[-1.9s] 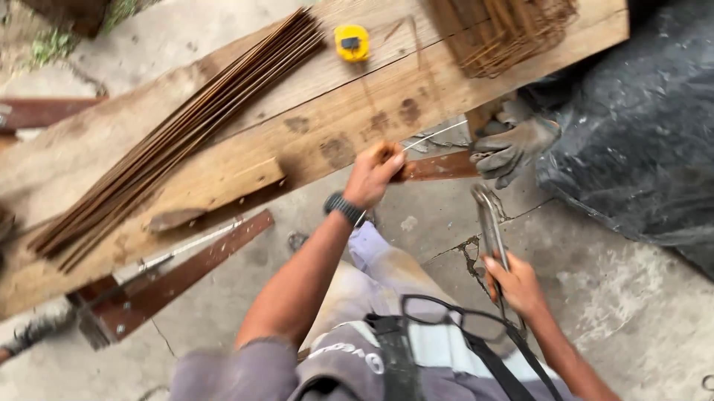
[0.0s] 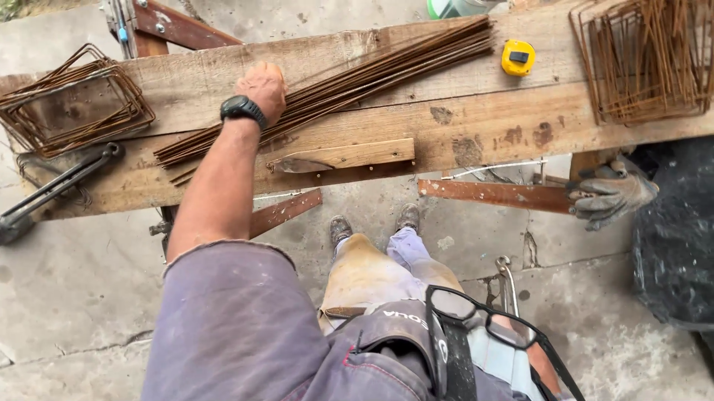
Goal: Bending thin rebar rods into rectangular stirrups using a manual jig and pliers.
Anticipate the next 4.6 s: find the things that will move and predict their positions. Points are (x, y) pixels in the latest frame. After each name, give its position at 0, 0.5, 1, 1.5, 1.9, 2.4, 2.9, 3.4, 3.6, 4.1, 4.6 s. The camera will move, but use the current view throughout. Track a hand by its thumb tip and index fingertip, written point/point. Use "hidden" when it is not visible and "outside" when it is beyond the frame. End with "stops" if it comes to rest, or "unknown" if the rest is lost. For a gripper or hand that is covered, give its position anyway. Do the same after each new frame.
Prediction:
long steel end-cutting pliers: hidden (497, 284) (503, 227) (516, 181) (518, 173) (521, 181) (515, 161) (537, 161) (548, 141) (448, 167) (491, 121)
thin rusty rebar rod: hidden (316, 87) (340, 105) (383, 163) (382, 189) (394, 201) (382, 188) (388, 190) (380, 184) (284, 135) (351, 196)
left hand: (275, 86)/(276, 91) (262, 108)/(262, 116) (267, 194)/(274, 200) (291, 252)/(298, 261) (305, 278)/(307, 288) (316, 282)/(319, 293) (303, 263)/(309, 270) (312, 259)/(317, 270) (305, 256)/(312, 261) (280, 146)/(292, 152) (320, 243)/(331, 252)

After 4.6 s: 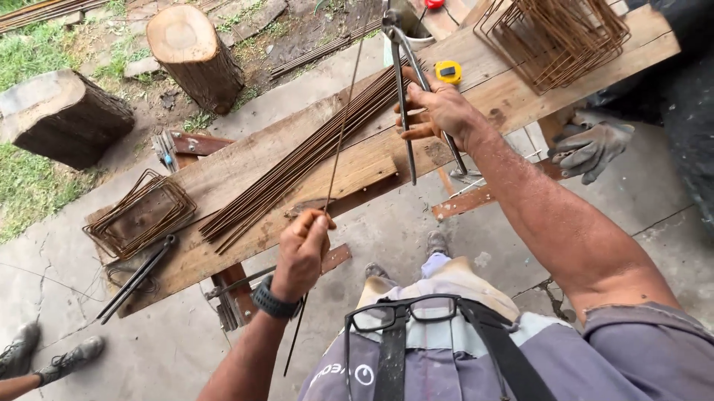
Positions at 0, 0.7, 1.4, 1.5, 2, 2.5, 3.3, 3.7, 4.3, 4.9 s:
long steel end-cutting pliers: (415, 98) (440, 86) (446, 96) (446, 97) (444, 102) (422, 134) (394, 159) (376, 130) (395, 137) (405, 143)
thin rusty rebar rod: (332, 178) (363, 182) (355, 197) (355, 198) (353, 200) (267, 165) (277, 178) (351, 183) (364, 193) (367, 190)
left hand: (320, 220)/(332, 227) (348, 239)/(357, 248) (336, 248)/(344, 263) (336, 248)/(343, 262) (337, 245)/(348, 257) (268, 177)/(277, 176) (263, 154)/(277, 155) (350, 190)/(366, 194) (360, 210)/(366, 222) (356, 217)/(362, 227)
right hand: (410, 87)/(402, 70) (424, 86)/(420, 79) (440, 104)/(436, 84) (443, 107)/(438, 84) (435, 105)/(428, 101) (418, 122)/(411, 112) (376, 169)/(378, 177) (350, 130)/(352, 132) (372, 136)/(374, 141) (383, 137)/(383, 138)

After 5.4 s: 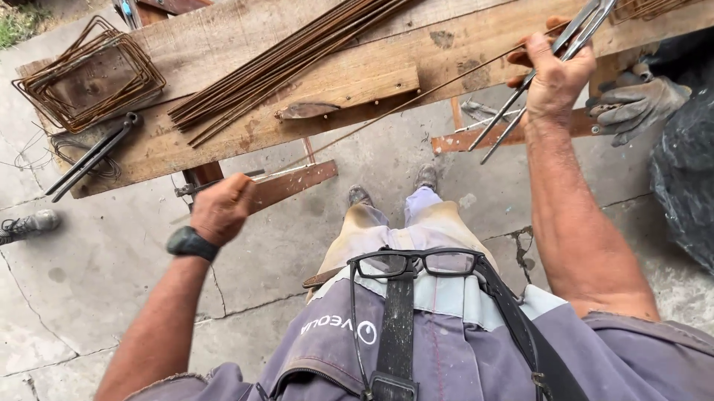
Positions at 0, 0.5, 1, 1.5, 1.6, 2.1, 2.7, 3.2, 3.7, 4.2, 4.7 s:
long steel end-cutting pliers: (552, 61) (463, 94) (446, 94) (445, 90) (453, 90) (502, 110) (494, 102) (493, 101) (429, 149) (391, 148) (411, 153)
thin rusty rebar rod: (390, 113) (313, 122) (271, 128) (261, 121) (263, 120) (267, 131) (269, 130) (269, 130) (273, 129) (268, 127) (265, 127)
left hand: (253, 185)/(243, 199) (218, 158)/(205, 166) (251, 135)/(249, 133) (277, 128)/(269, 123) (277, 127)/(269, 124) (277, 135)/(268, 130) (277, 131)/(268, 126) (276, 131)/(267, 127) (275, 128)/(267, 125) (275, 133)/(266, 129) (276, 137)/(267, 131)
right hand: (535, 33)/(547, 25) (448, 79)/(452, 78) (426, 87)/(434, 85) (427, 85)/(434, 82) (438, 84)/(441, 82) (505, 117)/(494, 119) (501, 104)/(481, 118) (491, 108)/(506, 125) (417, 179)/(419, 179) (363, 162)/(367, 164) (395, 171)/(395, 174)

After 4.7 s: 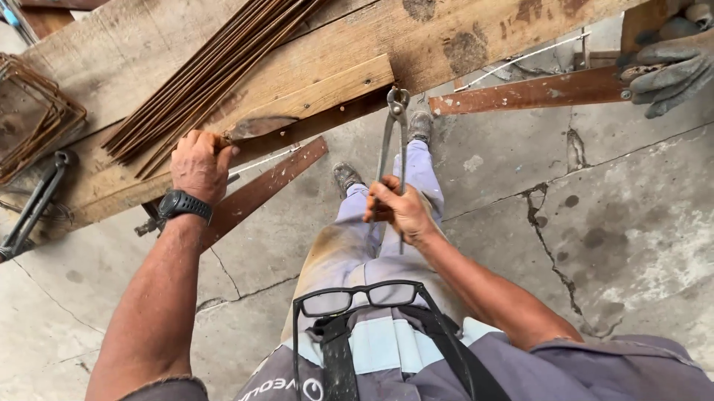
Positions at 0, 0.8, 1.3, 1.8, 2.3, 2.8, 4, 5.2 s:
long steel end-cutting pliers: (392, 162) (458, 152) (407, 104) (477, 69) (471, 32) (480, 17) (488, 96) (394, 162)
thin rusty rebar rod: (218, 145) (190, 155) (330, 51) (475, 107) (479, 60) (483, 45) (493, 44) (426, 164)
left hand: (233, 153)/(220, 149) (215, 150)/(212, 154) (376, 129)/(373, 121) (230, 159)/(238, 146) (272, 139)/(281, 143) (281, 137)/(289, 144) (283, 139)/(296, 152) (284, 134)/(297, 149)
right hand: (373, 186)/(374, 189) (460, 180)/(447, 152) (392, 140)/(388, 130) (484, 108)/(504, 107) (475, 62)/(493, 58) (480, 45)/(495, 39) (504, 98)/(484, 112) (369, 205)/(373, 200)

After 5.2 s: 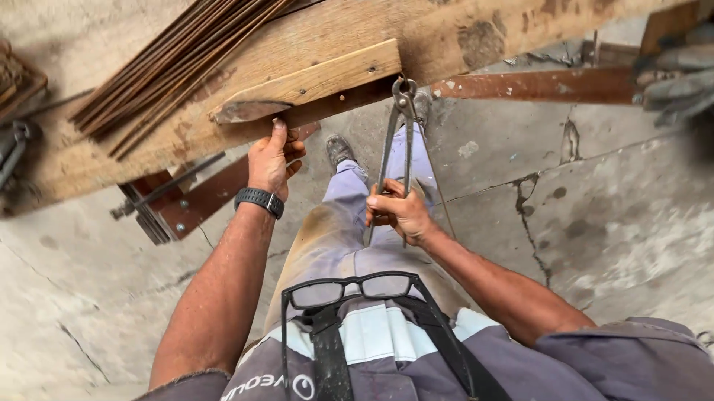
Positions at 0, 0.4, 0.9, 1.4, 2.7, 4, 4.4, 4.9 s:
long steel end-cutting pliers: (396, 156) (380, 157) (382, 155) (460, 150) (441, 30) (503, 93) (506, 92) (490, 103)
thin rusty rebar rod: (430, 162) (415, 175) (421, 178) (423, 170) (376, 87) (388, 79) stops
left hand: (280, 120)/(294, 136) (279, 118)/(295, 134) (280, 118)/(296, 133) (281, 118)/(298, 131) (368, 174)/(379, 188) (342, 100)/(369, 117) stops
right hand: (368, 201)/(371, 194) (345, 192)/(350, 187) (354, 191)/(352, 182) (441, 175)/(435, 171) (433, 63)/(460, 55) (525, 107)/(499, 117) (523, 99)/(503, 117) (512, 148)/(521, 143)

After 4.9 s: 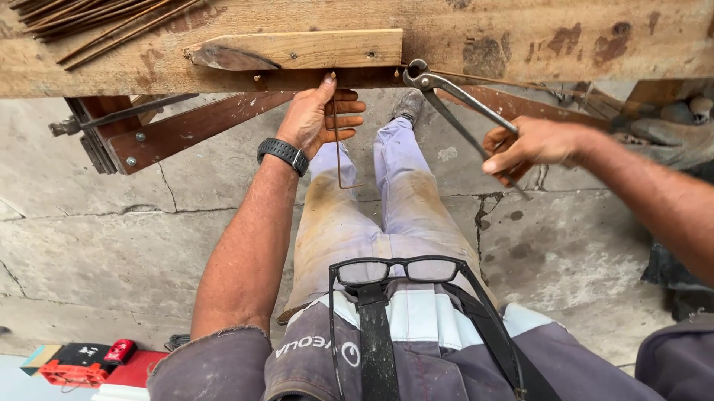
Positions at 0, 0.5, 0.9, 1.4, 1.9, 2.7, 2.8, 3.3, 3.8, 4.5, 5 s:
long steel end-cutting pliers: (477, 120) (383, 148) (366, 143) (362, 139) (435, 166) (472, 153) (460, 154) (458, 28) (475, 30) (492, 115) (497, 112)
thin rusty rebar rod: (385, 68) (383, 65) (384, 67) (386, 65) (387, 69) (342, 4) (301, 28) (237, 88) (262, 81) (260, 86) (263, 87)
left hand: (332, 74)/(354, 99) (336, 72)/(357, 96) (334, 72)/(358, 101) (334, 75)/(358, 110) (334, 78)/(354, 112) (324, 104)/(325, 93) (290, 96)/(295, 74) (234, 89)/(252, 117) (265, 80)/(284, 103) (261, 77)/(289, 101) (261, 77)/(294, 96)
right hand: (485, 170)/(495, 168) (348, 191)/(355, 183) (321, 177)/(329, 171) (316, 171)/(323, 164) (396, 202)/(391, 190) (427, 224)/(438, 206) (430, 218)/(439, 202) (445, 83)/(457, 76) (463, 64)/(484, 68) (513, 133)/(485, 133) (498, 150)/(510, 158)

